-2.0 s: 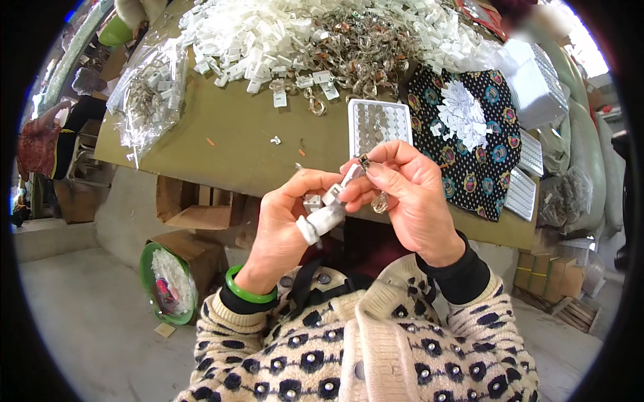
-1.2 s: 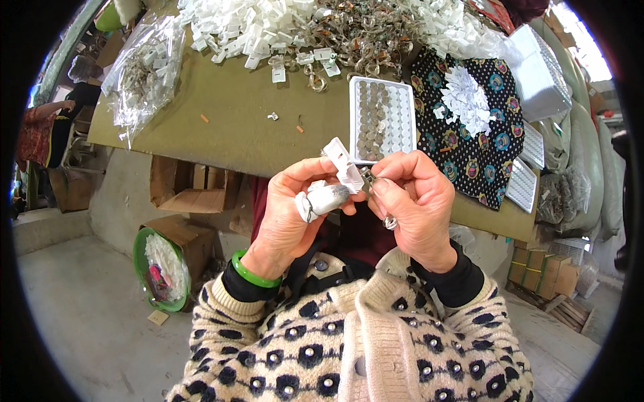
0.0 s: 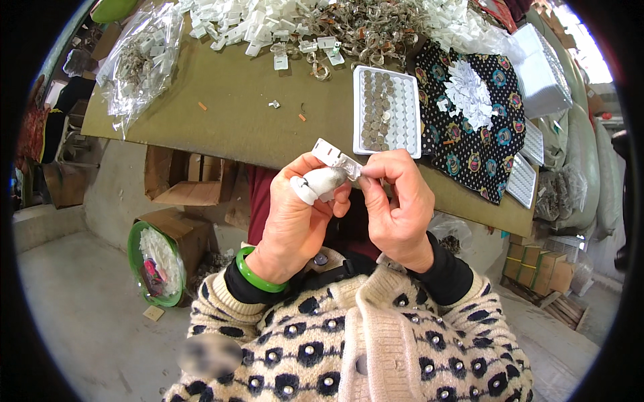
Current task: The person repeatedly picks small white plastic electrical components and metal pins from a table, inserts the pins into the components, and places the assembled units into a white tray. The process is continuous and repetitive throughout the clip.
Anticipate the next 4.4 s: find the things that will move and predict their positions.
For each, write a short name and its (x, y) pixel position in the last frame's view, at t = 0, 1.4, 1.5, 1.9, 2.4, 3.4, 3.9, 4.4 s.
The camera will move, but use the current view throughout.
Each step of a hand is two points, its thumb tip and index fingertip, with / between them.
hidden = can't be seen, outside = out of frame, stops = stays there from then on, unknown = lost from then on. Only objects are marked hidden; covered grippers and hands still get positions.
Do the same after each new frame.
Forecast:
white hinged plastic case: (338, 161) (361, 186) (357, 186) (347, 187) (335, 170) (360, 145) (371, 159) (350, 160)
clear ring piece with metal contacts: (362, 181) hidden hidden (353, 217) (349, 196) hidden hidden (362, 193)
small silver button cell: hidden hidden hidden hidden (399, 113) (362, 152) (369, 170) (351, 172)
left hand: (330, 171)/(336, 159) (354, 207)/(353, 183) (349, 206)/(351, 183) (346, 197)/(342, 186) (341, 173)/(334, 170) (357, 170)/(354, 142) (364, 182)/(362, 160) (341, 167)/(345, 163)
right hand: (366, 175)/(368, 170) (371, 178)/(369, 168) (393, 140)/(394, 136) (388, 111)/(394, 107) (404, 114)/(404, 110) (376, 163)/(372, 149) (381, 177)/(381, 166) (393, 130)/(388, 115)

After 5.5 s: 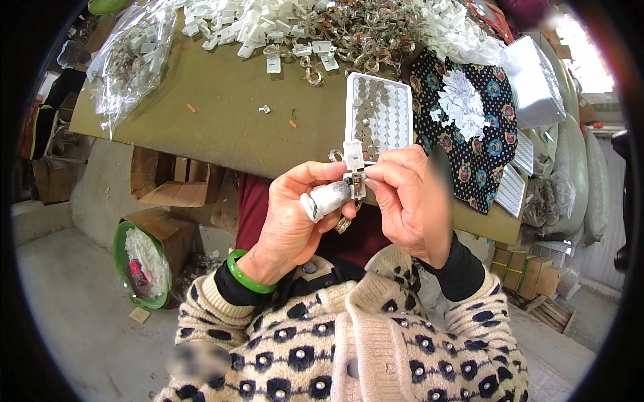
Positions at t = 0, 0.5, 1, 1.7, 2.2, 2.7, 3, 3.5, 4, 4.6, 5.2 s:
white hinged plastic case: (355, 169) (359, 171) (366, 183) (362, 190) (356, 191) (360, 200) (354, 202) (358, 196) (360, 200) stops
clear ring piece with metal contacts: (345, 221) (349, 230) (349, 242) (351, 233) (340, 231) (342, 223) (342, 237) (376, 190) (372, 195) (373, 215) (374, 215)
small silver button cell: (357, 192) hidden hidden (362, 205) hidden hidden hidden hidden hidden hidden hidden
small silver button cell: (363, 177) (363, 183) (363, 188) (362, 195) hidden hidden hidden hidden hidden hidden hidden
thin white pull tab: hidden hidden hidden hidden hidden hidden hidden hidden (435, 144) (376, 204) (377, 199)
left hand: (332, 182)/(343, 165) (337, 191)/(345, 170) (349, 206)/(354, 186) (341, 198)/(350, 181) (331, 191)/(333, 180) (351, 196)/(345, 199) (340, 189)/(339, 189) (346, 199)/(355, 180) (339, 196)/(359, 180) (339, 195)/(360, 185) (337, 191)/(357, 182)
right hand: (367, 181)/(374, 169) (369, 187)/(374, 178) (370, 193)/(369, 165) (376, 177)/(377, 169) (349, 203)/(349, 180) (352, 205)/(361, 183) (348, 212)/(352, 182) (439, 126)/(445, 125) (443, 145)/(441, 147) (378, 201)/(384, 199) (380, 195)/(381, 196)

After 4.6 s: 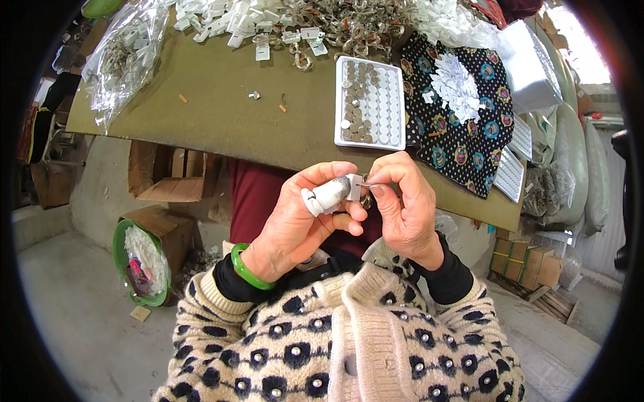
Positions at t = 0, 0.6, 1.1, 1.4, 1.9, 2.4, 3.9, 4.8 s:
white hinged plastic case: (353, 187) (353, 184) (354, 184) (353, 187) (341, 184) (322, 189) (295, 181) hidden
clear ring piece with metal contacts: (366, 197) (367, 197) (367, 198) (361, 193) (351, 186) (340, 178) (314, 148) hidden
clear ring piece with metal contacts: (302, 60) (302, 60) (302, 60) (302, 60) (302, 60) (290, 44) (339, 170) (351, 199)
left hand: (330, 177)/(352, 167) (328, 173)/(349, 163) (329, 174)/(350, 164) (335, 178)/(349, 168) (322, 178)/(341, 164) (320, 180)/(334, 169) (332, 178)/(329, 159) (316, 184)/(331, 189)
right hand: (371, 182)/(377, 180) (372, 176)/(374, 177) (370, 176)/(375, 177) (364, 183)/(367, 180) (343, 157)/(349, 148) (305, 58)/(300, 46) (346, 178)/(350, 165) (350, 193)/(350, 186)

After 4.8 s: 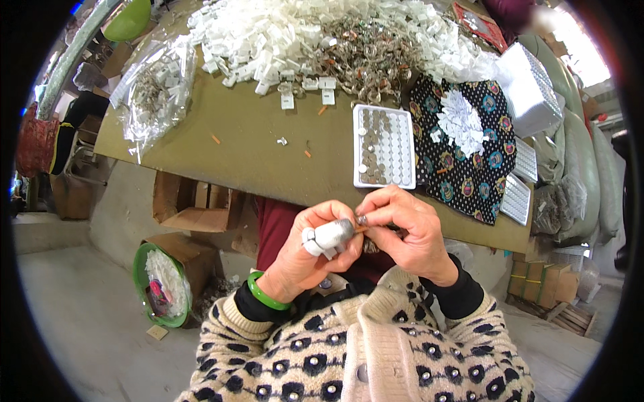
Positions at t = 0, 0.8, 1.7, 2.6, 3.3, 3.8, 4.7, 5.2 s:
white hinged plastic case: hidden hidden (336, 178) (360, 198) (345, 188) (351, 194) (349, 190) (343, 188)
clear ring piece with metal contacts: (368, 233) (378, 219) (361, 207) (385, 215) (391, 206) (383, 233) (373, 215) hidden
left hand: (339, 222)/(351, 225) (306, 159)/(310, 153) (310, 175)/(318, 163) (356, 211)/(353, 193) (336, 210)/(342, 187) (349, 219)/(343, 192) (353, 215)/(344, 194) (344, 204)/(337, 191)
right hand: (368, 228)/(367, 223) (379, 218)/(380, 211) (365, 210)/(370, 205) (378, 213)/(378, 208) (372, 206)/(379, 198) (375, 208)/(376, 204) (371, 210)/(369, 201) (371, 204)/(372, 200)

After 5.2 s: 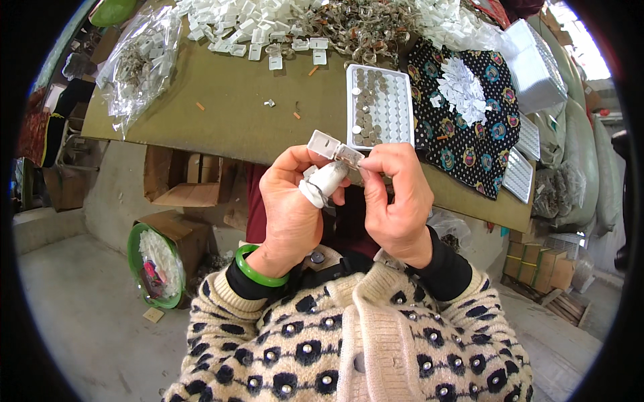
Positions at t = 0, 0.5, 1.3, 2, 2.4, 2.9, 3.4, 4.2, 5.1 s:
white hinged plastic case: (335, 150) (336, 153) (329, 158) (352, 176) (351, 181) (347, 170) (352, 157) (366, 163) (355, 155)
clear ring piece with metal contacts: hidden hidden (348, 186) (354, 211) (357, 225) (357, 211) (365, 200) (373, 207) (367, 194)
small silver button cell: hidden hidden hidden hidden hidden (377, 142) (374, 143) (371, 175) (360, 174)
left hand: (336, 167)/(328, 154) (339, 166)/(329, 153) (327, 166)/(330, 142) (348, 195)/(350, 176) (349, 191)/(353, 181) (347, 177)/(346, 169) (348, 173)/(349, 150) (362, 185)/(360, 158) (335, 164)/(351, 147)
right hand: (367, 168)/(367, 163) (365, 170)/(362, 169) (356, 185)/(367, 175) (373, 175)/(372, 163) (381, 135)/(381, 125) (385, 151)/(387, 140) (383, 152)/(386, 141) (381, 181)/(379, 167) (381, 151)/(383, 142)

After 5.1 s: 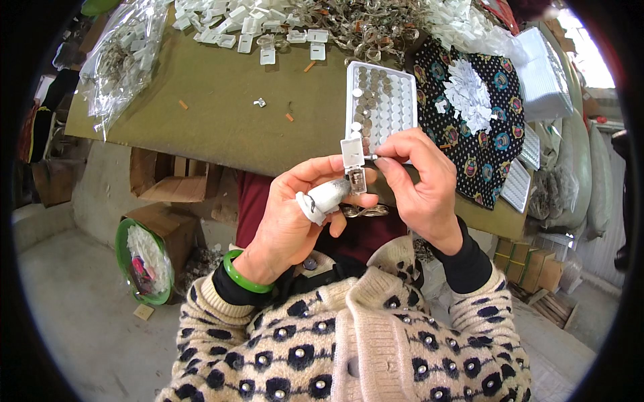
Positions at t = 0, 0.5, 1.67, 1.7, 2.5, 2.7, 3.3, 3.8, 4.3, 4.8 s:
white hinged plastic case: (354, 166) (359, 171) (368, 188) (368, 188) (359, 198) (359, 196) (363, 193) (358, 204) (357, 197) (374, 206)
clear ring piece with metal contacts: (365, 210) (364, 218) (360, 237) (360, 236) (361, 218) (358, 210) (377, 228) (365, 223) (371, 222) (382, 227)
small silver button cell: (358, 187) (361, 196) (364, 205) (364, 204) hidden hidden hidden hidden hidden hidden
small silver button cell: (372, 157) (365, 181) (366, 194) (366, 194) hidden hidden hidden hidden hidden hidden
left hand: (332, 176)/(349, 156) (340, 190)/(347, 168) (344, 193)/(352, 180) (345, 193)/(352, 181) (350, 198)/(348, 187) (351, 188)/(353, 191) (341, 193)/(345, 179) (355, 205)/(355, 191) (342, 195)/(344, 182) (358, 206)/(373, 187)
right hand: (381, 161)/(385, 153) (373, 185)/(380, 176) (380, 175)/(376, 157) (380, 176)/(377, 159) (353, 205)/(357, 179) (354, 203)/(360, 177) (363, 207)/(359, 171) (357, 210)/(358, 186) (434, 153)/(433, 132) (455, 129)/(451, 122)

